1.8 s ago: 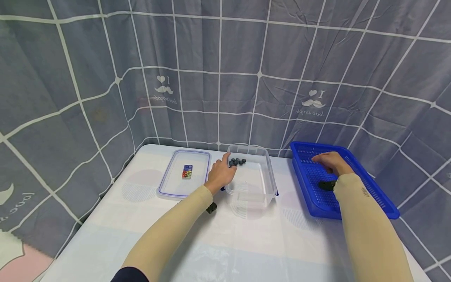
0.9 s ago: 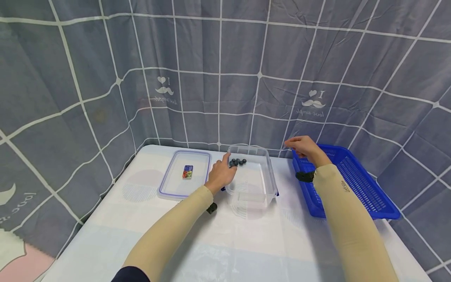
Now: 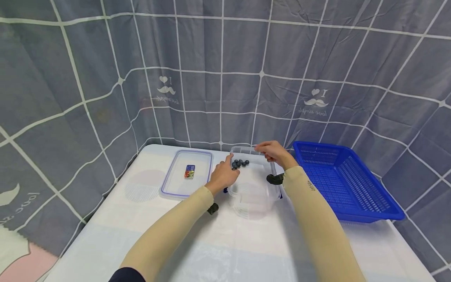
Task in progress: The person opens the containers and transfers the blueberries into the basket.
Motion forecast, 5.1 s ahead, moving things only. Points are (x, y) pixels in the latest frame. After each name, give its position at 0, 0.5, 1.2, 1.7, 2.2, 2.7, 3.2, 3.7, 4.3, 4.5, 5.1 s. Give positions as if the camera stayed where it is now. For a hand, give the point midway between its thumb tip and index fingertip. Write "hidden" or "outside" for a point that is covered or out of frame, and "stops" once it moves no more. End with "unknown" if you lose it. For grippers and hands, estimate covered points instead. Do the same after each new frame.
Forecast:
blueberry: (247, 162) (247, 162) (247, 162) (247, 162) (246, 164) (245, 165) (245, 164) (243, 160) (240, 152) (241, 151) (251, 143)
right hand: (253, 149) (245, 154) (246, 160) (246, 164) (245, 165) (244, 166) (244, 165) (242, 160) (239, 152) (240, 151) (251, 142)

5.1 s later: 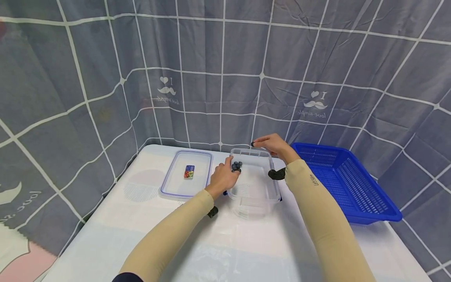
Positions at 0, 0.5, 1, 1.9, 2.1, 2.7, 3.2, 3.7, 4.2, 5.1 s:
blueberry: (252, 144) (269, 144) (288, 148) (312, 160) (315, 166) (313, 179) stops
right hand: (252, 143) (269, 143) (288, 147) (313, 161) (319, 168) (316, 168) (307, 157) (293, 150) (281, 148) (254, 148)

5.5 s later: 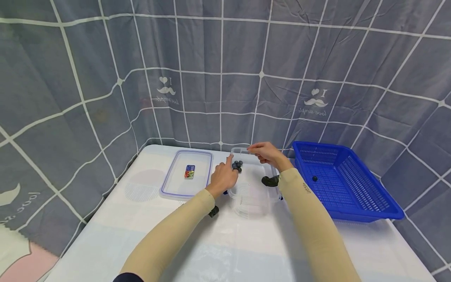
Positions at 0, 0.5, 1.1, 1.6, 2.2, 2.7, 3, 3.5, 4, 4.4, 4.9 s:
blueberry: hidden (240, 170) (240, 170) (240, 170) (240, 170) (240, 171) (240, 170) (241, 164) (244, 154) (253, 150) (267, 148)
right hand: (246, 150) (241, 156) (239, 161) (238, 167) (238, 169) (238, 169) (238, 170) (240, 164) (243, 154) (251, 150) (266, 147)

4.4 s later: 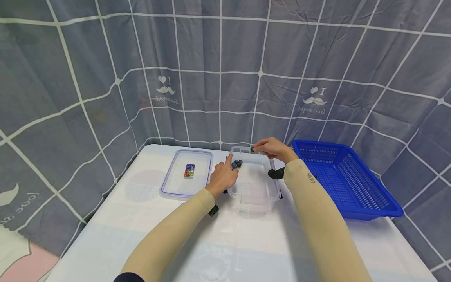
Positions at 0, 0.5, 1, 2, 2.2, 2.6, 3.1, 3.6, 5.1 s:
blueberry: (252, 149) (266, 146) (285, 146) (312, 163) (313, 168) (315, 172) (313, 179) stops
right hand: (251, 149) (266, 146) (284, 146) (312, 165) (313, 170) (316, 173) (315, 172) (301, 153) (248, 153)

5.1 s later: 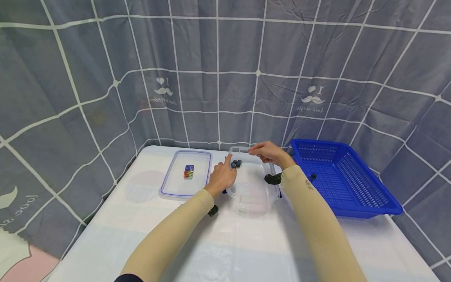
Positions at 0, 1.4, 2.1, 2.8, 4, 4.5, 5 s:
blueberry: (234, 167) (234, 167) (234, 167) (235, 168) (241, 157) (251, 150) (267, 143)
right hand: (247, 152) (232, 169) (232, 170) (233, 170) (240, 157) (250, 150) (266, 144)

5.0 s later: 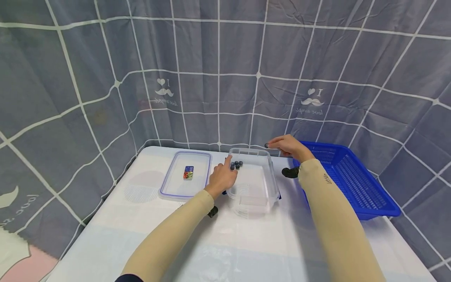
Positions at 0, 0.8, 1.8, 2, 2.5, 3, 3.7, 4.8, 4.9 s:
blueberry: (266, 145) (296, 152) (312, 173) stops
right hand: (266, 145) (297, 152) (319, 173) (319, 174) (302, 159) (284, 152) (259, 150) (238, 158) (238, 159)

